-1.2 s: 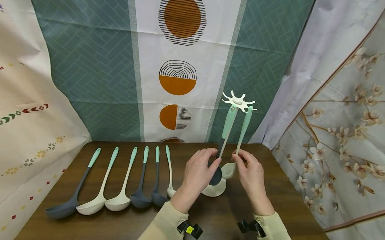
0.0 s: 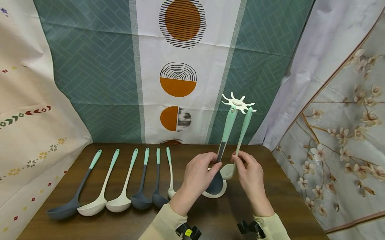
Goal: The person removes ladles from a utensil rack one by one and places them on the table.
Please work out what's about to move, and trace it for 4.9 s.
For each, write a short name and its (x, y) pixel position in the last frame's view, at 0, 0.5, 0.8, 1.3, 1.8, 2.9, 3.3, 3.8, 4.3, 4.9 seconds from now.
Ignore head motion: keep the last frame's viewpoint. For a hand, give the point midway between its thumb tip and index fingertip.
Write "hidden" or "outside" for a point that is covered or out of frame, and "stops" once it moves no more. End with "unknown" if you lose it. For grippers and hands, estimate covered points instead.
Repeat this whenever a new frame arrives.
dark gray ladle with mint handle: (223, 149) (222, 149) (222, 149) (221, 149) (218, 149) (200, 153) (198, 156) (195, 160) (193, 163) (191, 167)
left hand: (219, 164) (219, 163) (219, 163) (219, 163) (216, 164) (200, 165) (196, 168) (194, 171) (192, 174) (190, 176)

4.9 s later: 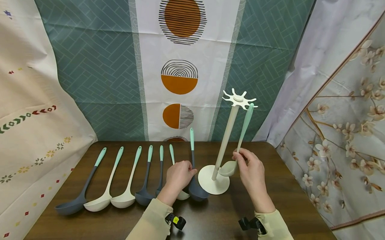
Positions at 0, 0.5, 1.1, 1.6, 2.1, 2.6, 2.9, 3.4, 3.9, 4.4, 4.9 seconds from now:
dark gray ladle with mint handle: (194, 164) (192, 166) (189, 168) (188, 171) stops
left hand: (192, 173) (191, 175) (188, 178) (187, 180) (187, 180) (187, 179) (188, 175) (190, 171) (183, 167) (174, 166) (167, 166)

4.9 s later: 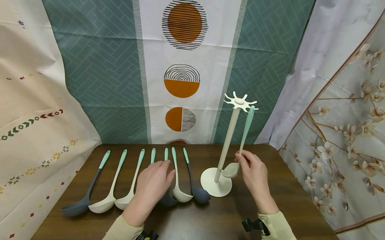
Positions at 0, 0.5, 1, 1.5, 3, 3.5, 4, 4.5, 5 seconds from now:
cream ladle with mint handle: (242, 143) (244, 143) (244, 143) (246, 143) (249, 145) (251, 146) (257, 147) (247, 156) (225, 162)
left hand: (170, 168) (166, 166) (166, 166) (168, 167) (165, 168) (164, 168) (164, 168) (158, 170) (155, 172)
right hand: (236, 155) (236, 157) (237, 159) (239, 158) (242, 160) (246, 162) (250, 164) (245, 173) (227, 179)

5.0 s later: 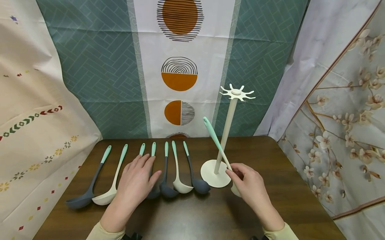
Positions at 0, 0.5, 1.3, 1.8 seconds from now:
cream ladle with mint handle: (223, 154) (215, 157) (208, 163) (205, 165)
right hand: (225, 170) (216, 168) (208, 169) (204, 168)

